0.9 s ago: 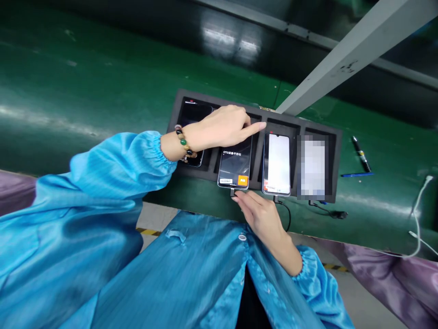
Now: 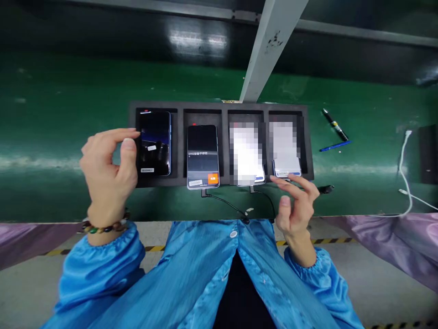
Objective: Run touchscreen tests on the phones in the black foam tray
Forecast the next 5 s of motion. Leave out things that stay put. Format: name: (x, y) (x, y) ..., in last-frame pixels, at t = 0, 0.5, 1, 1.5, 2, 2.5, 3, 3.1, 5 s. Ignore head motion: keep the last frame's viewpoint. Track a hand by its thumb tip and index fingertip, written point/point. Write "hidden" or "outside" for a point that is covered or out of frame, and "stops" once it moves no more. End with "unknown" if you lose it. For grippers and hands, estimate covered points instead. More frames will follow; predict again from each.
short black USB adapter cable: (226, 203) (226, 203) (226, 203) (226, 203) (226, 203) (226, 203) (212, 192) (211, 191) (238, 217)
short black USB adapter cable: (322, 190) (322, 190) (322, 190) (322, 190) (322, 190) (322, 190) (322, 190) (322, 190) (341, 169)
left hand: (133, 143)/(143, 136) (125, 149)/(133, 143) (253, 180)/(259, 159) (199, 181)/(204, 167) (143, 157)/(137, 144) (128, 149)/(123, 135) (211, 127)/(209, 120) (212, 126)/(209, 119) unknown
right hand: (282, 197)/(277, 186) (315, 171)/(305, 157) (318, 168)/(305, 156) (315, 165)/(305, 150) (320, 145)/(313, 132) (327, 143)/(316, 131) (205, 196)/(212, 186) (206, 195)/(213, 185) (341, 135)/(337, 143)

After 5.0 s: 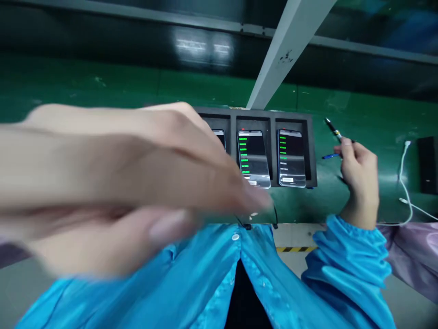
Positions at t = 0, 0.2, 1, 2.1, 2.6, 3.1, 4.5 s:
black foam tray of phones: (234, 148) (234, 148) (234, 148) (234, 148) (226, 149) (229, 153) (306, 160)
short black USB adapter cable: (241, 222) (241, 222) (229, 207) (264, 212) (325, 136) (332, 151) (332, 151)
short black USB adapter cable: (275, 212) (275, 212) (321, 227) (337, 151) stops
short black USB adapter cable: (344, 177) (340, 157) stops
blue-edged smartphone: (218, 142) (218, 142) (218, 142) (218, 142) (218, 142) (201, 152) (319, 153)
right hand: (344, 145)/(340, 152) (293, 179)/(296, 180) (331, 180)/(323, 181) (278, 222)/(268, 209) (321, 145)/(314, 151) (330, 154)/(319, 156) outside/(375, 161)

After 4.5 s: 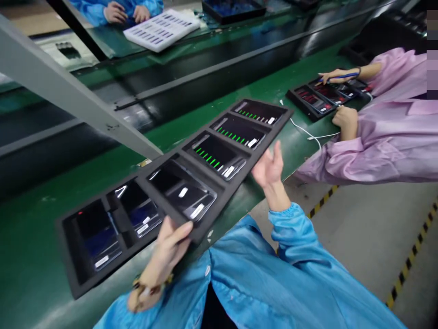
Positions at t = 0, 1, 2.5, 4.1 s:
black foam tray of phones: (216, 164) (287, 120) stops
blue-edged smartphone: (216, 155) (291, 121) (292, 125) (292, 125)
right hand: (283, 139)/(251, 136) (337, 141)/(332, 132) (181, 193)/(185, 177) (209, 180)/(205, 167)

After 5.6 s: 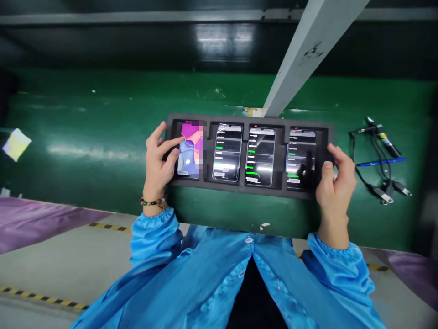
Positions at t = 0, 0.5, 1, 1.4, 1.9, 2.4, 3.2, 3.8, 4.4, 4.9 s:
left hand: (180, 150)/(183, 141) (174, 148)/(175, 132) (181, 151)/(185, 154) (223, 174)/(228, 167) (189, 153)/(190, 144) (183, 152)/(186, 150) (219, 171)/(222, 159) (187, 158)/(186, 148) (224, 164)/(229, 151) (243, 169)/(257, 158)
right hand: (328, 166)/(330, 148) (330, 165)/(330, 148) (323, 170)/(308, 167) (278, 177)/(268, 168) (276, 175)/(268, 160) (302, 170)/(291, 159) (320, 168)/(309, 158) (320, 167)/(310, 156) (319, 167)/(307, 155) (323, 170)/(308, 162)

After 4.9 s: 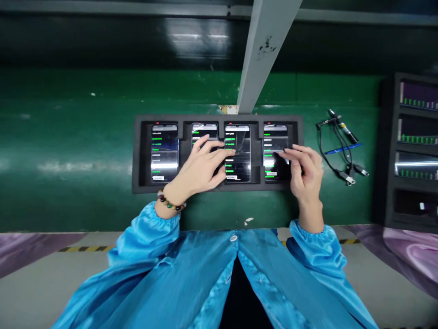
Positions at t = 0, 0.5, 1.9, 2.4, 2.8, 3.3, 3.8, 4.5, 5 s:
left hand: (221, 167)/(234, 155) (222, 162)/(237, 150) (167, 165)/(178, 156) (167, 166)/(177, 157) (180, 168)/(191, 158) (188, 169)/(199, 159) (183, 168)/(194, 157) (183, 168)/(194, 157) (145, 170)/(145, 157)
right hand: (294, 160)/(282, 154) (291, 165)/(280, 161) (259, 160)/(248, 153) (227, 175)/(239, 135) (239, 156)/(238, 148) (237, 159)/(246, 129) (232, 168)/(243, 130) (238, 155)/(240, 143) (248, 167)/(251, 158)

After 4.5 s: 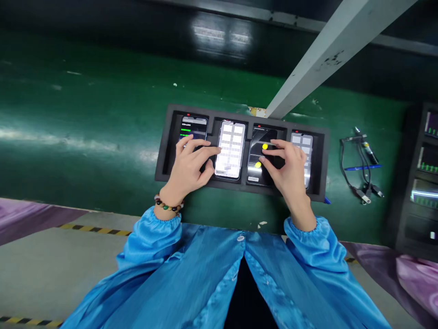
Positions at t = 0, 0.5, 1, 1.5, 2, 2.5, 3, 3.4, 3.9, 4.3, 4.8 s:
left hand: (209, 161)/(221, 153) (171, 158)/(174, 146) (175, 152)/(184, 140) (181, 151)/(181, 131) (180, 135)/(183, 121) (174, 139)/(185, 133) (184, 135)/(184, 119) (185, 135)/(186, 119) (178, 166)/(182, 149) (174, 178)/(181, 171) (186, 180)/(195, 173)
right hand: (263, 157)/(267, 146) (275, 170)/(279, 162) (273, 169)/(278, 160) (276, 170)/(281, 161) (273, 160)/(270, 148) (273, 168)/(264, 160) (250, 149)/(243, 135) (226, 140)/(218, 127) (226, 174)/(214, 161) (227, 184)/(212, 175) (242, 184)/(230, 177)

